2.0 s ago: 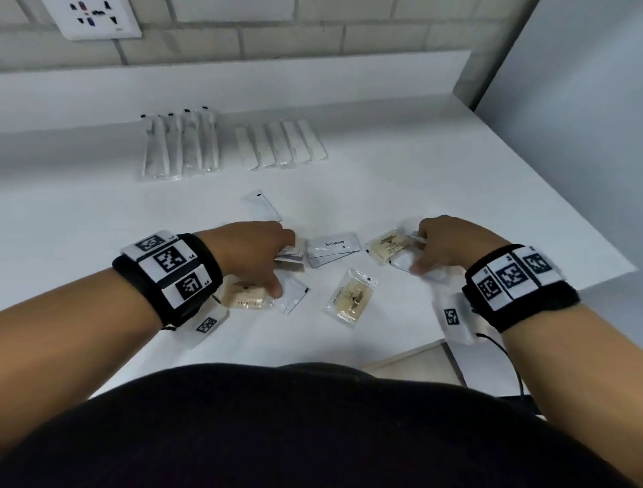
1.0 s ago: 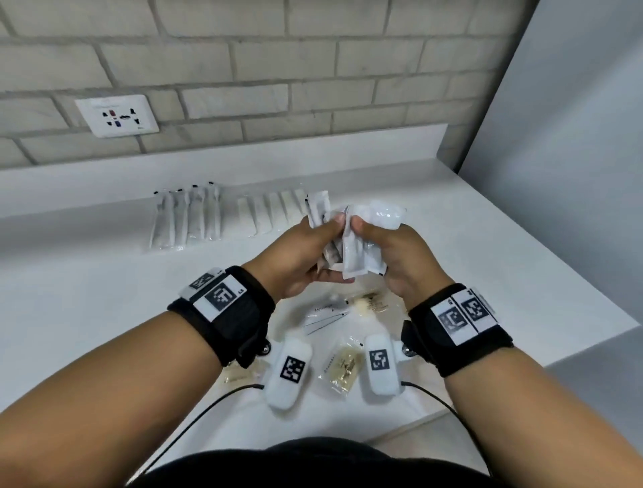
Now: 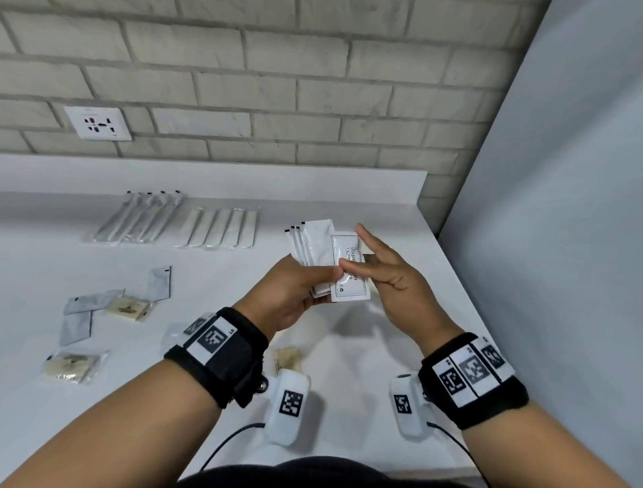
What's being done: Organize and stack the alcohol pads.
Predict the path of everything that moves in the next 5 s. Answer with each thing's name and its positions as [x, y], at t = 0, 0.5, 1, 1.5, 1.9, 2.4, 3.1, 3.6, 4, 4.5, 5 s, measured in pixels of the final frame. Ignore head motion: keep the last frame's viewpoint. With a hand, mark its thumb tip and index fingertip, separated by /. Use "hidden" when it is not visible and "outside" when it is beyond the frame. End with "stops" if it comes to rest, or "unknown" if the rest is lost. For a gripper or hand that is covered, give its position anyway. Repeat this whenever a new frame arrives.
stack of white alcohol pad packets: [330, 260] [318, 259] [293, 248] [310, 255] [293, 251] [279, 259] [282, 246] [294, 247] [297, 259] [316, 232] [330, 259]
left hand: [342, 270]/[352, 255] [330, 262]/[334, 261] [303, 249]/[303, 254] [304, 270]/[286, 270] [289, 255]/[290, 238] [285, 256]/[296, 260] [289, 248]/[294, 242] [286, 259]/[285, 249] [279, 235]/[289, 235] [277, 232]/[292, 258] [276, 245]/[272, 242]
right hand: [364, 273]/[341, 256] [354, 257]/[362, 251] [323, 253]/[313, 252] [335, 233]/[337, 235] [321, 242]/[322, 243] [323, 251]/[319, 261] [319, 251]/[302, 250] [321, 229]/[319, 218] [292, 275]/[298, 253] [303, 226]/[309, 214] [319, 257]/[325, 249]

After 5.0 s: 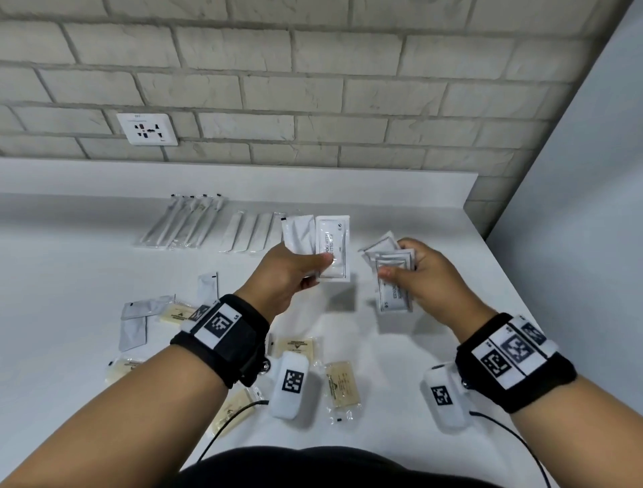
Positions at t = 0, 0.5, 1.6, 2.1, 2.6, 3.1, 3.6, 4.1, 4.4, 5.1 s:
stack of white alcohol pad packets: [390, 274] [353, 277] [351, 263] [353, 266] [352, 263] [354, 266] [353, 264] [339, 244] [348, 283] [368, 305]
left hand: [332, 258]/[327, 255] [344, 237]/[340, 257] [358, 241]/[366, 240] [368, 235]/[380, 240] [346, 206]/[384, 241] [354, 216]/[385, 238] [363, 217]/[383, 235] [362, 239]/[348, 210] [358, 268]/[344, 250] [352, 316]/[357, 294]
right hand: [378, 271]/[384, 263] [353, 291]/[350, 270] [348, 233]/[340, 237] [361, 230]/[371, 198] [338, 303]/[347, 196] [339, 309]/[342, 201] [331, 304]/[340, 190] [334, 278]/[338, 254] [352, 306]/[360, 288] [378, 325]/[374, 291]

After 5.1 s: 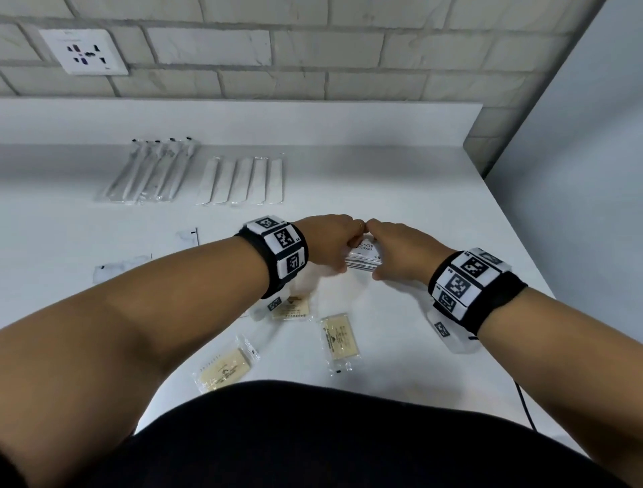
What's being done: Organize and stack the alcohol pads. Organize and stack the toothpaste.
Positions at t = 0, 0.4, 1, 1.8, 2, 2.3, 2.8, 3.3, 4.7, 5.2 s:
stack of white alcohol pad packets: [364, 256] [363, 251] [339, 185] [332, 148] stops
stack of white toothpaste sachets: [121, 269] [121, 269] [121, 269] [121, 269] [121, 269] [121, 269] [121, 269] [121, 269] [117, 270] [135, 279]
left hand: [347, 268]/[352, 245] [346, 262]/[349, 240] [324, 189]/[322, 171] [325, 153]/[334, 131] [318, 150]/[325, 136] [321, 140]/[314, 128] [272, 227]/[267, 218] [229, 321]/[220, 295] [95, 281]/[127, 258] [118, 300]/[146, 256]
right hand: [374, 275]/[370, 240] [377, 265]/[375, 238] [352, 191]/[348, 172] [343, 155]/[345, 142] [342, 153]/[348, 144] [351, 153]/[365, 143] [350, 248]/[354, 251] [270, 304]/[264, 279] [187, 250]/[169, 241] [213, 265]/[198, 247]

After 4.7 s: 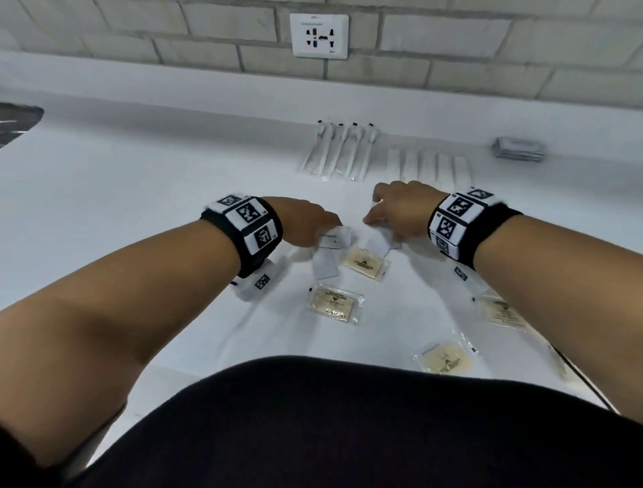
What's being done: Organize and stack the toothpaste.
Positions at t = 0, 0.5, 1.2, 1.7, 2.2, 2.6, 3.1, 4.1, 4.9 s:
stack of white toothpaste sachets: [335, 238] [340, 250] [342, 244] [463, 159] [595, 171] outside outside outside outside
left hand: [319, 245]/[337, 230] [329, 266]/[349, 230] [340, 265]/[324, 248] [455, 160]/[467, 175] [591, 194]/[594, 182] outside outside outside/[642, 223] outside
right hand: [392, 232]/[370, 220] [412, 252]/[400, 232] [415, 250]/[421, 245] [489, 175]/[503, 174] outside outside outside outside outside

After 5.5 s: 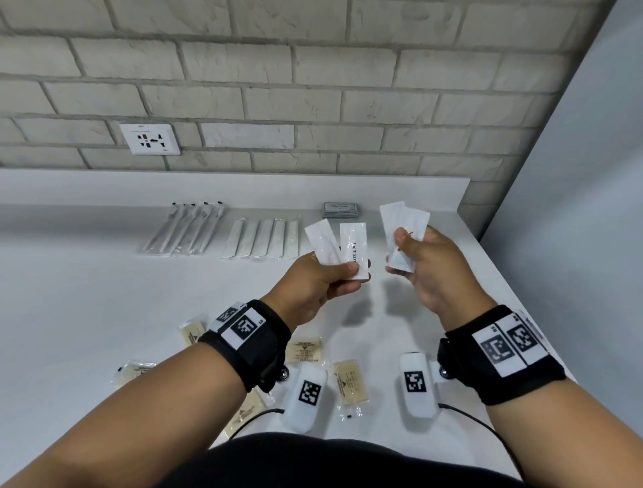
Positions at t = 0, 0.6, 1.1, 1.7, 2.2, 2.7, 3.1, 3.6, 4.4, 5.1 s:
stack of white toothpaste sachets: [402, 233] [419, 244] [366, 248] [350, 245] [358, 261] [337, 223] [340, 237] [372, 315] [370, 308] [388, 233]
left hand: [356, 267]/[361, 258] [343, 279]/[328, 256] [363, 257]/[358, 251] [358, 228]/[373, 232] [374, 267]/[382, 268] [341, 202]/[347, 209] [350, 217]/[361, 223] [359, 326]/[356, 308] [360, 315]/[357, 299] [383, 231]/[381, 225]
right hand: [394, 230]/[388, 229] [409, 240]/[407, 240] [371, 236]/[359, 239] [360, 226]/[376, 197] [352, 302]/[337, 210] [363, 212]/[343, 241] [354, 234]/[347, 244] [374, 308]/[388, 322] [380, 318]/[385, 306] [398, 234]/[399, 228]

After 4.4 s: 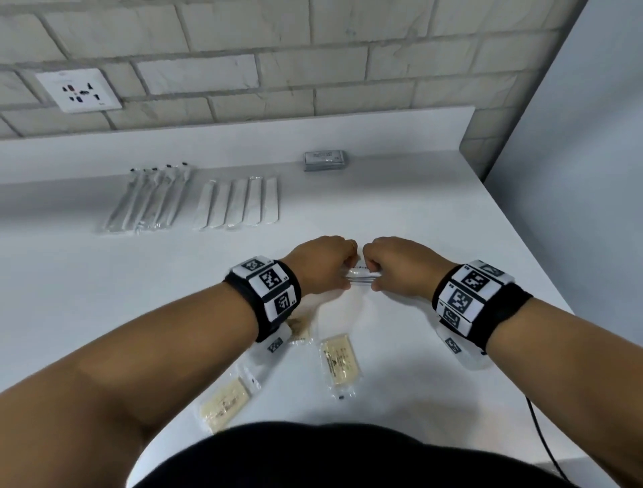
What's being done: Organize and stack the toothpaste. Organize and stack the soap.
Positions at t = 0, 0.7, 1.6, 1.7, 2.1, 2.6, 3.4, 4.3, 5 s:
stack of white toothpaste sachets: [362, 273] [380, 183] [380, 155] stops
bunch of wrapped cream soap bars: [300, 329] [300, 329] [300, 329] [300, 329] [300, 329] [298, 326] [123, 397] [101, 346] [187, 275]
left hand: [350, 282]/[346, 265] [374, 182]/[371, 175] [369, 160]/[366, 148] [367, 164]/[365, 145] [331, 193]/[325, 181] [293, 347]/[287, 312] [121, 417]/[117, 388] [83, 341]/[84, 330] [165, 268]/[202, 262]
right hand: [373, 283]/[377, 271] [392, 183]/[392, 176] [392, 158]/[389, 150] [396, 157]/[395, 149] [407, 185]/[400, 184] [346, 312]/[356, 305] [261, 401]/[238, 380] [152, 346]/[176, 306] [169, 253]/[177, 251]

